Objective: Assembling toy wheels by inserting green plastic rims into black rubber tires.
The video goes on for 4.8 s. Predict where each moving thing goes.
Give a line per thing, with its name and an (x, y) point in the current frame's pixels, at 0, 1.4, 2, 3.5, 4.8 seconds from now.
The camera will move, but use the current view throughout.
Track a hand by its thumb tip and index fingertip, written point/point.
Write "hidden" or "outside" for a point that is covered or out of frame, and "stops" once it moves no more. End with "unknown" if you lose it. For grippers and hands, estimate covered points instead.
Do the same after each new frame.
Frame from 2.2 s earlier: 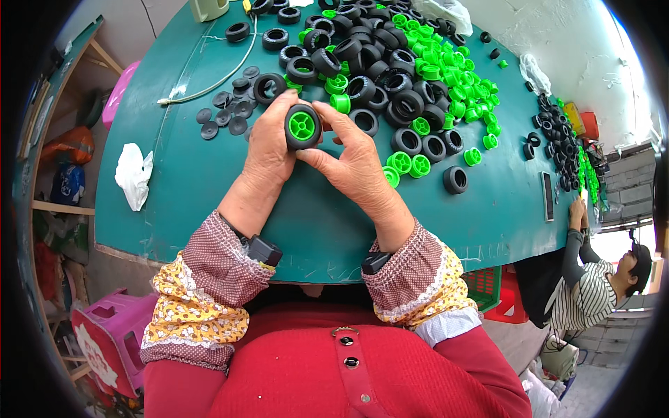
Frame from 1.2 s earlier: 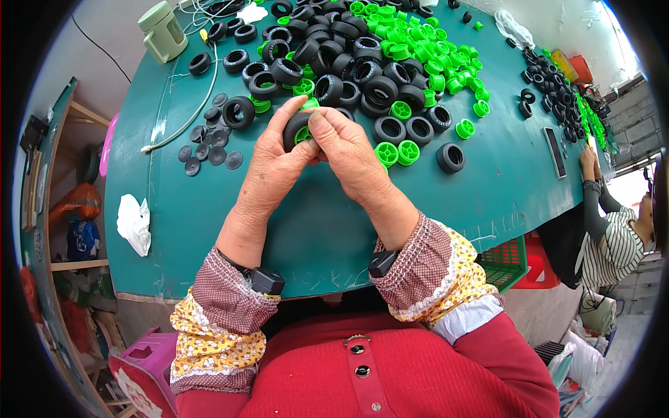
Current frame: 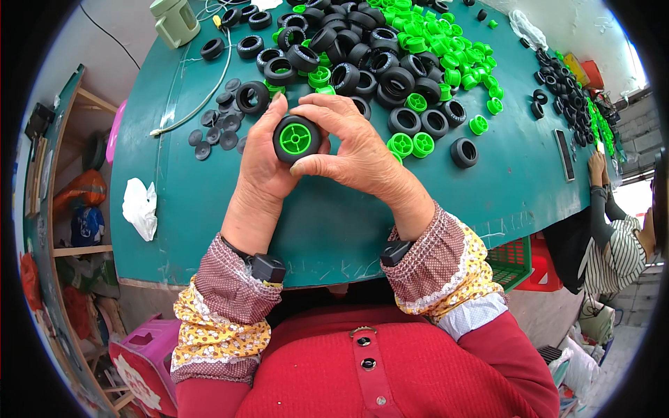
black toy wheel with green rim: (297, 139) (306, 116) (316, 128) (375, 154) (360, 139)
left hand: (274, 92)/(307, 100) (291, 97)/(305, 102) (306, 97)/(317, 120) (390, 185)/(379, 121) (341, 125)/(379, 123)
right hand: (296, 176)/(297, 115) (315, 114)/(306, 119) (327, 106)/(323, 129) (392, 162)/(381, 128) (369, 168)/(383, 120)

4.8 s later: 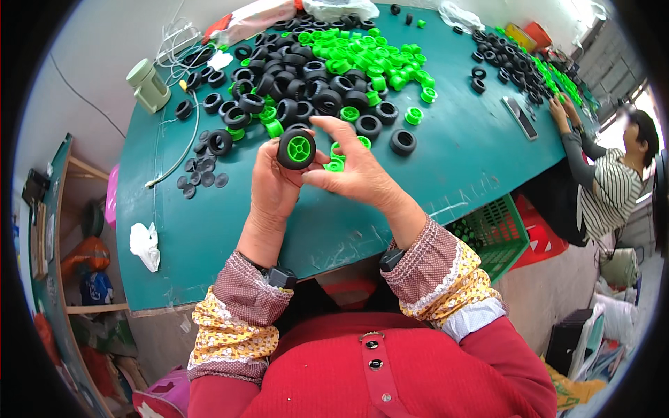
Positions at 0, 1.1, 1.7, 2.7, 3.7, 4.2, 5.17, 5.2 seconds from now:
black toy wheel with green rim: (297, 149) (289, 139) (289, 143) (487, 203) hidden hidden hidden hidden
black rubber tire: (402, 142) (402, 142) (402, 142) (402, 142) (405, 141) (285, 143) (263, 145) (263, 144)
green plastic rim: (413, 116) (413, 116) (413, 116) (413, 116) (413, 116) (413, 116) (271, 128) (272, 127)
left hand: (280, 143)/(309, 133) (266, 129)/(285, 129) (258, 133)/(277, 131) (235, 122)/(252, 126) (291, 137)/(299, 139) (261, 134)/(286, 127) (241, 128)/(267, 136) (241, 129)/(267, 136)
right hand: (307, 169)/(312, 130) (279, 157)/(291, 120) (269, 163)/(284, 123) (462, 206)/(489, 189) (396, 155)/(413, 128) (287, 163)/(294, 118) (264, 130)/(269, 117) (266, 133)/(269, 122)

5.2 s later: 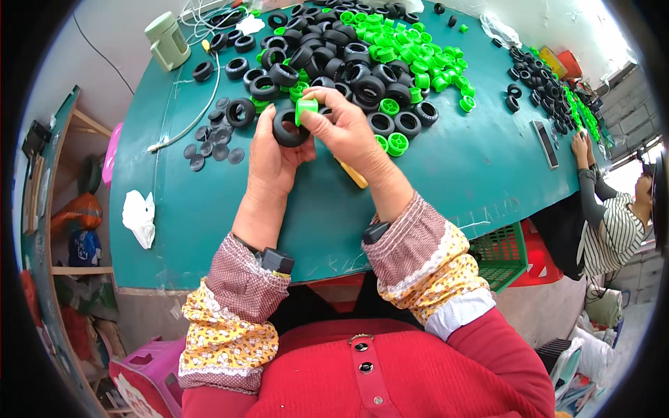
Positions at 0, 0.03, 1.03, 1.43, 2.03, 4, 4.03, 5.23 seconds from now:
black rubber tire: (291, 127) (291, 126) (323, 162) (286, 142) (243, 119) (329, 163) (325, 159) (475, 78)
green plastic rim: (306, 111) (307, 109) (308, 248) (308, 248) (308, 248) hidden hidden (476, 72)
left hand: (268, 105)/(296, 118) (267, 105)/(296, 118) (306, 116)/(332, 120) (285, 103)/(298, 98) (225, 103)/(249, 98) (306, 119)/(337, 113) (305, 121)/(335, 113) (456, 248)/(454, 243)
right hand: (297, 112)/(303, 98) (299, 115)/(302, 103) (327, 89)/(311, 101) (286, 77)/(291, 91) (314, 238)/(300, 206) (316, 107)/(315, 91) (320, 107)/(317, 90) (491, 79)/(471, 72)

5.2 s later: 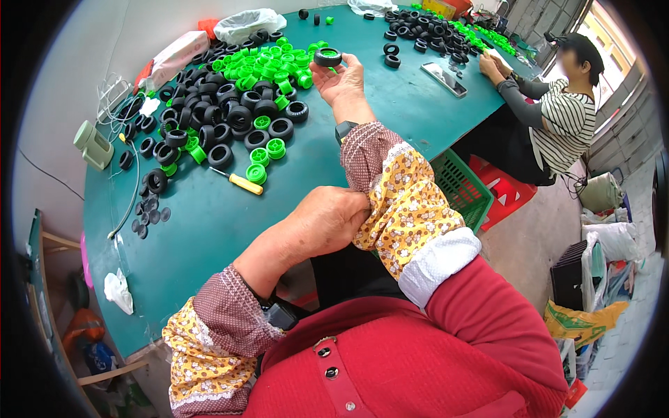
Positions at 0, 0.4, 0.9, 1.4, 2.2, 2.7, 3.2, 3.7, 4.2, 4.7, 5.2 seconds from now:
black rubber tire: (328, 59) (257, 109) (208, 137) (209, 147) (215, 151) (204, 143) (209, 146) (213, 149) (216, 148) (209, 149) (208, 152)
green plastic rim: (328, 53) (259, 107) (212, 138) (212, 147) (218, 153) (209, 147) (212, 148) (217, 151) (221, 148) (212, 150) (214, 156)
left hand: (356, 208)/(353, 204) (221, 147)/(231, 151) (211, 140)/(214, 136) (213, 142)/(212, 140) (217, 151)/(214, 146) (204, 147)/(204, 137) (213, 147)/(215, 142) (223, 147)/(220, 141) (227, 147)/(224, 142) (212, 142)/(216, 139) (225, 150)/(225, 138)
right hand: (342, 52)/(325, 55) (273, 93)/(253, 102) (209, 122)/(207, 125) (216, 135)/(214, 136) (219, 146)/(218, 142) (211, 143)/(212, 135) (210, 133)/(207, 137) (213, 133)/(208, 142) (217, 126)/(214, 141) (212, 133)/(205, 140) (208, 134)/(203, 147)

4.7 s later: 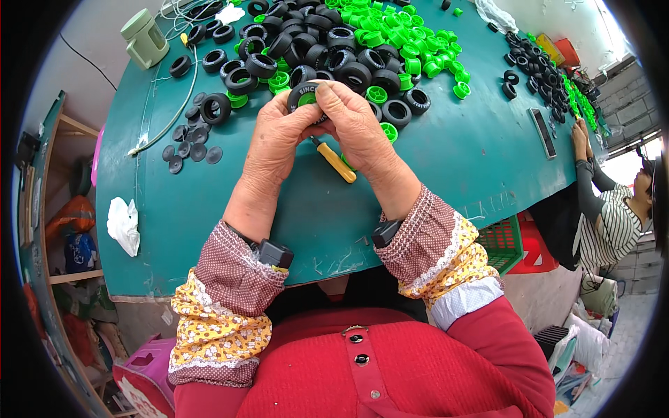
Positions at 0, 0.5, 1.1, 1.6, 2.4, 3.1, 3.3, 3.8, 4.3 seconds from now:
black rubber tire: (308, 101) (309, 107) (325, 108) (311, 95) (311, 106) (305, 109) (315, 98) (308, 100) (318, 106)
green plastic rim: (308, 101) (311, 111) (334, 110) (313, 96) (313, 107) (308, 113) (318, 101) (310, 101) (321, 109)
left hand: (318, 96)/(319, 92) (333, 115)/(334, 96) (343, 119)/(341, 96) (320, 99)/(322, 108) (327, 114)/(330, 109) (323, 122)/(319, 122) (330, 107)/(328, 103) (324, 103)/(324, 104) (336, 113)/(335, 98)
right hand: (323, 85)/(305, 87) (321, 86)/(304, 98) (339, 76)/(319, 91) (335, 80)/(316, 93) (324, 86)/(308, 98) (315, 93)/(304, 94) (331, 78)/(313, 87) (325, 83)/(308, 94) (330, 83)/(309, 94)

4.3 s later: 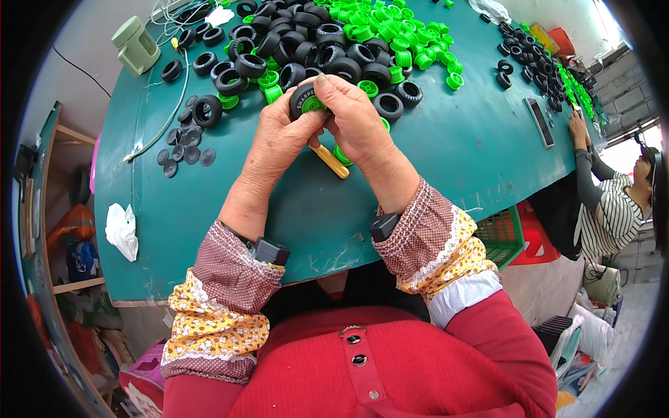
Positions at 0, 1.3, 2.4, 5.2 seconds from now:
black rubber tire: (309, 103) (306, 98) (282, 109) (288, 113)
green plastic rim: (313, 106) (309, 99) (280, 109) (288, 113)
left hand: (327, 109)/(327, 94) (321, 102)/(319, 92) (270, 80)/(284, 99) (282, 115)/(282, 98)
right hand: (320, 80)/(300, 91) (326, 77)/(302, 84) (282, 110)/(289, 104) unknown

